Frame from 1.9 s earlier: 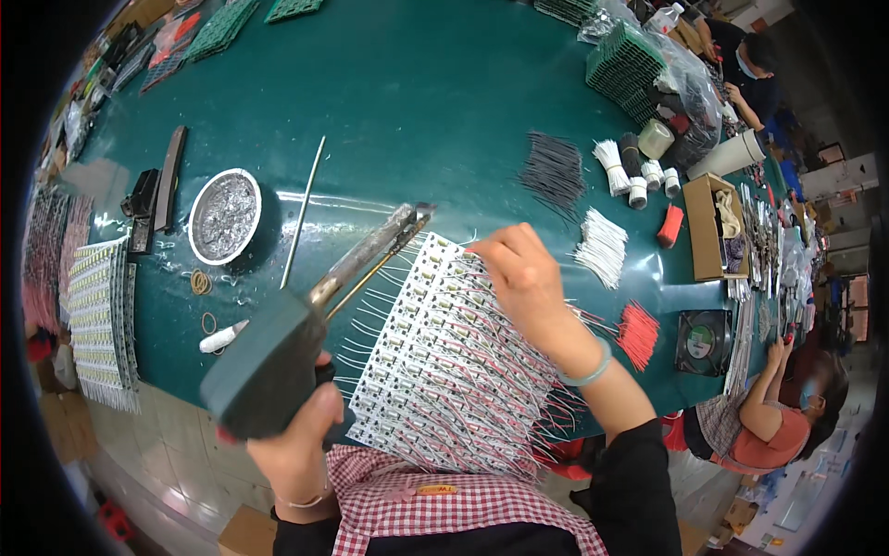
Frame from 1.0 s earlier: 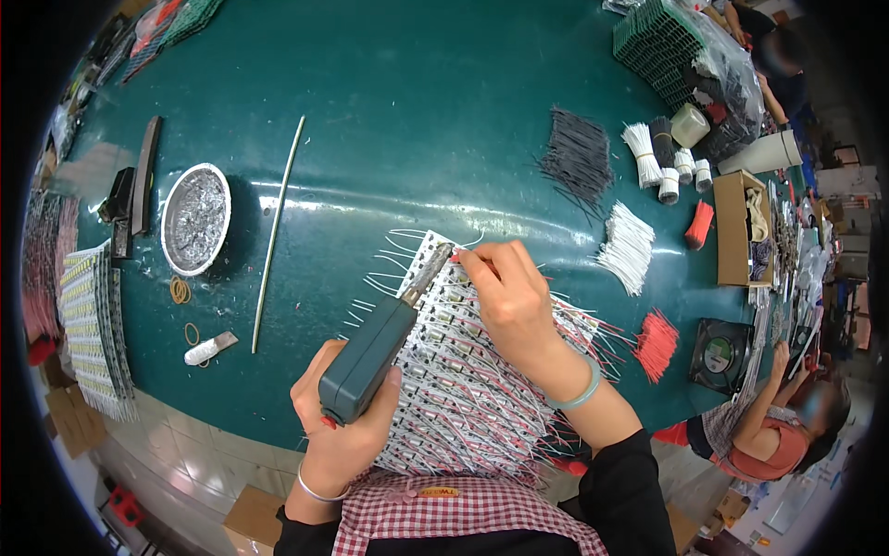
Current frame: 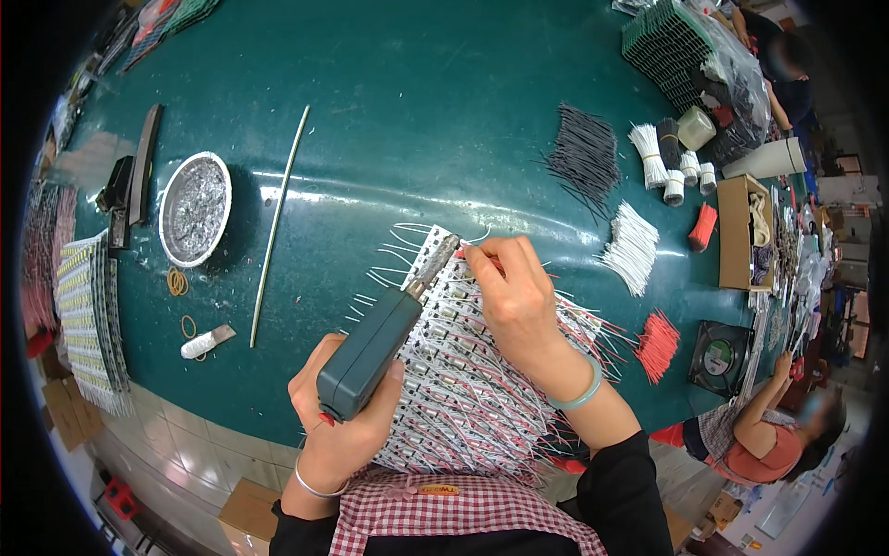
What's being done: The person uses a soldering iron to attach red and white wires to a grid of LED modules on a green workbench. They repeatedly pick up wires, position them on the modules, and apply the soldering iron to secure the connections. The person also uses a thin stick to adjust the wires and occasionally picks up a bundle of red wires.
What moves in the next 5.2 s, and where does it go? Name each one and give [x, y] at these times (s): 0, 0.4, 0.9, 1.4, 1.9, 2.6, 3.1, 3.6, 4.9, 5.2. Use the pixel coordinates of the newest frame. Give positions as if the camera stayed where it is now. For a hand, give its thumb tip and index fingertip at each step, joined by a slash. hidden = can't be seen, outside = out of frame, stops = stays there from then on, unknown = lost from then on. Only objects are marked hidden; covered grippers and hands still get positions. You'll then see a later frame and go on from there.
dark green soldering gun: [389, 322] [352, 317] [376, 345] [384, 342] [380, 343] [363, 353] [367, 363] [372, 361] [368, 365] [354, 375]
small bunch of red wires: [463, 253] [466, 254] [454, 270] [454, 271] [453, 271] [455, 284] [445, 291] [444, 291] [443, 291] [441, 310]
left hand: [394, 367]/[381, 351] [382, 371]/[354, 339] [385, 390]/[369, 370] [387, 389]/[375, 374] [381, 388]/[370, 375] [372, 400]/[355, 376] [372, 407]/[360, 388] [374, 404]/[360, 387] [369, 409]/[356, 392] [361, 418]/[348, 397]
right hand: [482, 275]/[474, 250] [484, 276]/[480, 249] [473, 289]/[468, 265] [468, 290]/[466, 265] [466, 290]/[465, 268] [472, 303]/[467, 279] [465, 310]/[456, 286] [458, 310]/[454, 288] [457, 311]/[453, 291] [461, 327]/[457, 306]

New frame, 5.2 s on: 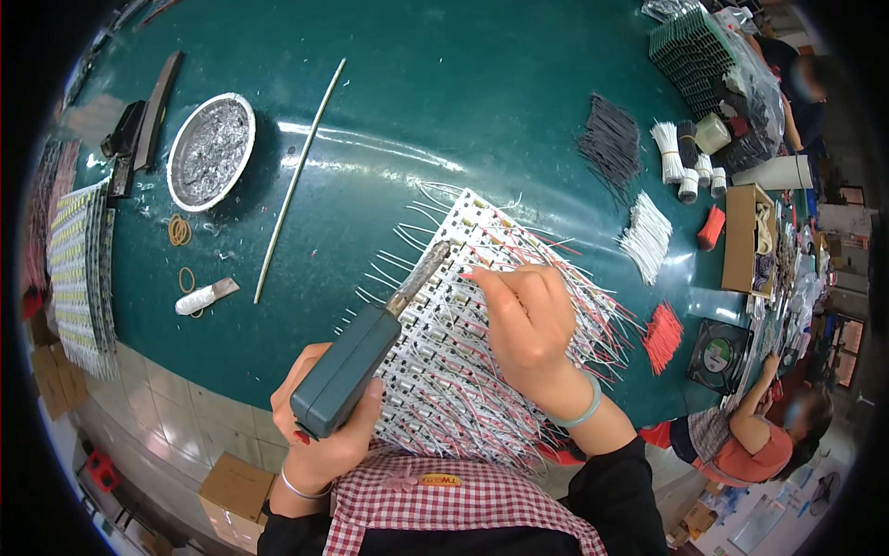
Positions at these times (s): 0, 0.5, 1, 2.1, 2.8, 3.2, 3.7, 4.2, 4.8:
dark green soldering gun: [368, 338] [377, 346] [383, 345] [348, 350] [340, 354] [355, 363] [369, 361] [374, 356] [365, 356]
small bunch of red wires: [465, 275] [459, 276] [459, 274] [549, 223] [483, 262] [451, 292] stops
left hand: [371, 386]/[360, 362] [375, 390]/[362, 373] [376, 386]/[365, 373] [354, 396]/[341, 372] [344, 402]/[330, 377] [358, 407]/[347, 387] [370, 408]/[347, 373] [370, 408]/[345, 373] [357, 398]/[346, 386]
right hand: [484, 295]/[484, 271] [478, 297]/[471, 272] [475, 294]/[470, 272] [564, 242]/[562, 230] [506, 277]/[495, 262] [467, 300]/[461, 289] [462, 301]/[460, 288] stops

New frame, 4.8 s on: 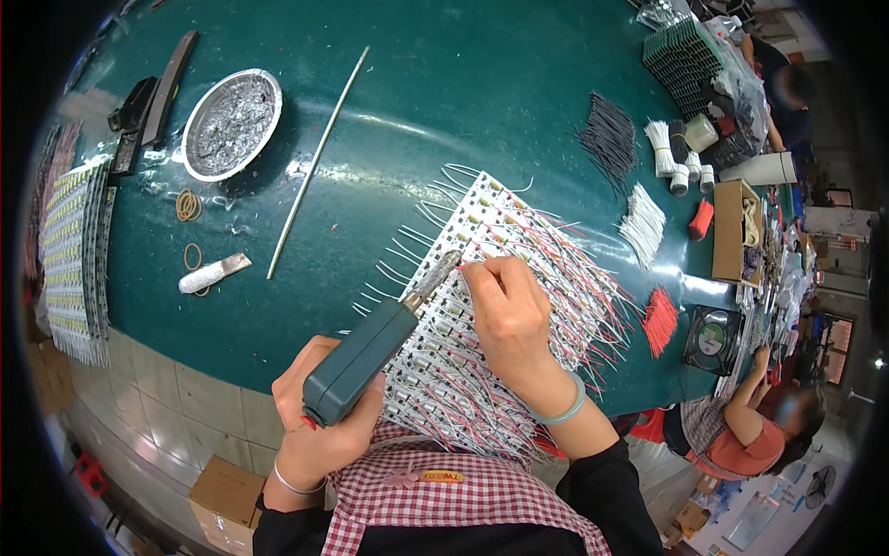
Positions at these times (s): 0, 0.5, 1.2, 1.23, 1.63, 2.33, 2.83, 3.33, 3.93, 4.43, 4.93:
dark green soldering gun: [383, 331] [361, 344] [373, 351] [373, 351] [360, 357] [353, 364] [358, 370] [363, 371] [345, 375] [345, 384] [351, 387]
small bunch of red wires: [464, 265] [460, 283] [455, 282] [455, 282] [456, 281] [447, 299] [445, 298] [445, 297] [446, 298] [438, 314] [438, 311]
left hand: [374, 375]/[364, 362] [361, 389]/[351, 365] [369, 392]/[358, 377] [369, 392]/[358, 378] [363, 397]/[355, 384] [356, 408]/[345, 387] [357, 410]/[347, 393] [359, 409]/[348, 397] [350, 419]/[338, 396] [350, 421]/[338, 406] [352, 422]/[342, 409]
right hand: [475, 287]/[473, 266] [476, 295]/[470, 285] [473, 303]/[464, 282] [473, 303]/[464, 282] [473, 302]/[463, 283] [466, 316]/[453, 299] [464, 319]/[451, 300] [462, 318]/[452, 299] [465, 317]/[456, 303] [455, 329]/[444, 316] [458, 330]/[445, 317]

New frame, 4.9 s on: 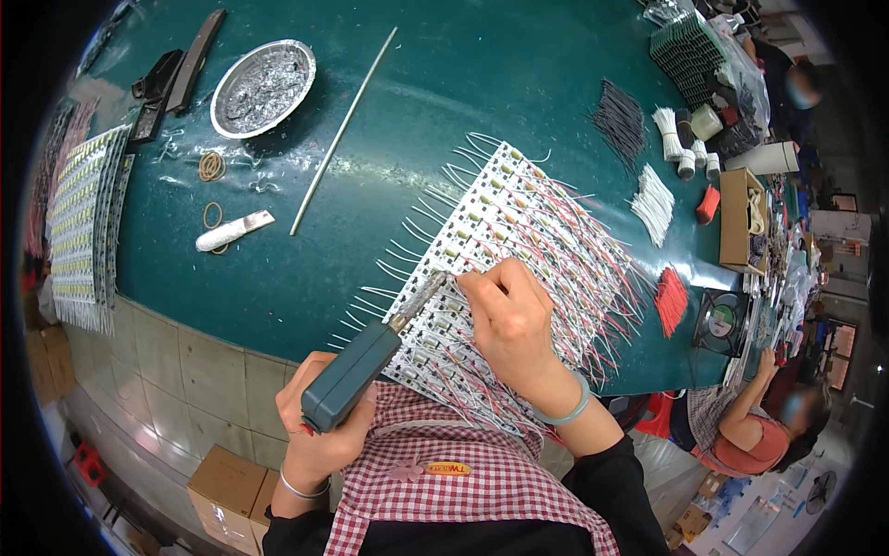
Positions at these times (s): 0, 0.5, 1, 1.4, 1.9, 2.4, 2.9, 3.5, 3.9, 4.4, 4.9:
dark green soldering gun: [369, 349] [356, 353] [352, 357] [358, 366] [363, 366] [347, 368] [357, 365] [353, 364] [120, 324] [221, 286] [219, 303]
small bunch of red wires: [460, 275] [461, 274] [456, 289] [448, 291] [447, 289] [447, 287] hidden hidden hidden hidden hidden
left hand: [369, 387]/[359, 372] [359, 393]/[351, 377] [358, 399]/[345, 378] [356, 406]/[347, 388] [359, 404]/[351, 391] [355, 411]/[344, 389] [359, 405]/[349, 386] [357, 406]/[345, 387] [188, 327]/[152, 295] [252, 327]/[231, 301] [254, 343]/[229, 317]
right hand: [478, 295]/[467, 280] [470, 288]/[466, 280] [465, 297]/[465, 292] [456, 299]/[457, 294] [455, 299]/[457, 296] [456, 298]/[458, 297] [454, 293]/[459, 295] [454, 288]/[459, 293] [448, 284]/[451, 288] [638, 291]/[642, 289] [657, 304]/[662, 304]

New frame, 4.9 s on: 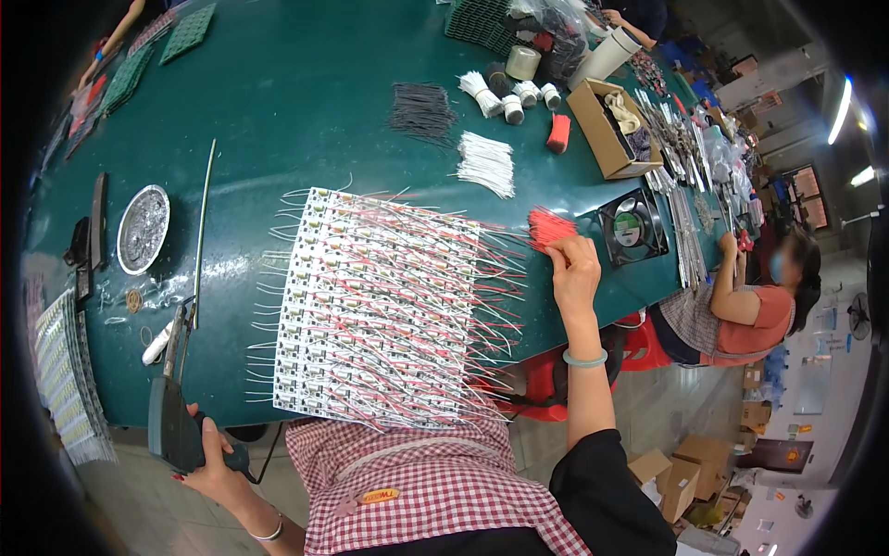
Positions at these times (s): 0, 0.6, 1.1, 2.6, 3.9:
dark green soldering gun: [171, 398] [177, 421] [210, 439] [286, 425] [284, 445]
small bunch of red wires: [550, 243] [549, 238] [454, 261] [317, 347] [315, 362]
left hand: [204, 420]/[182, 407] [215, 438]/[190, 425] [248, 465]/[217, 442] [301, 454]/[290, 448] [302, 472]/[287, 459]
right hand: [549, 248]/[554, 246] [563, 253]/[553, 245] [481, 271]/[456, 265] [342, 351]/[322, 341] [339, 366]/[318, 360]

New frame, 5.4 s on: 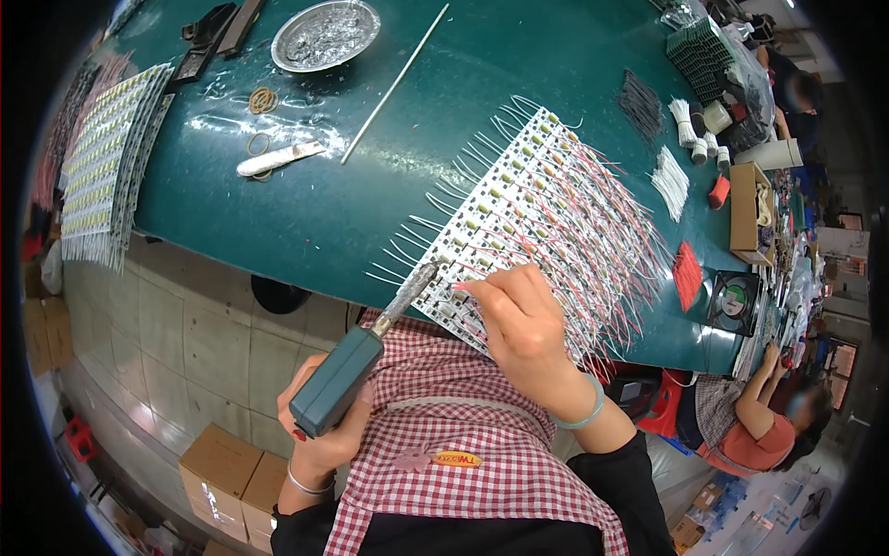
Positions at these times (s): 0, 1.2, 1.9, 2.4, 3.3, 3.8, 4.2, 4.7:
small bunch of red wires: [461, 286] [452, 285] [451, 281] [452, 279] [451, 305] [442, 296] stops
left hand: [364, 393]/[354, 371] [362, 397]/[354, 380] [369, 392]/[362, 375] [366, 392]/[359, 375] [356, 399]/[348, 381] stops
right hand: [489, 304]/[475, 285] [476, 297]/[459, 286] [477, 300]/[459, 281] [477, 301]/[461, 283] [481, 323]/[462, 304] [462, 309]/[449, 294] stops

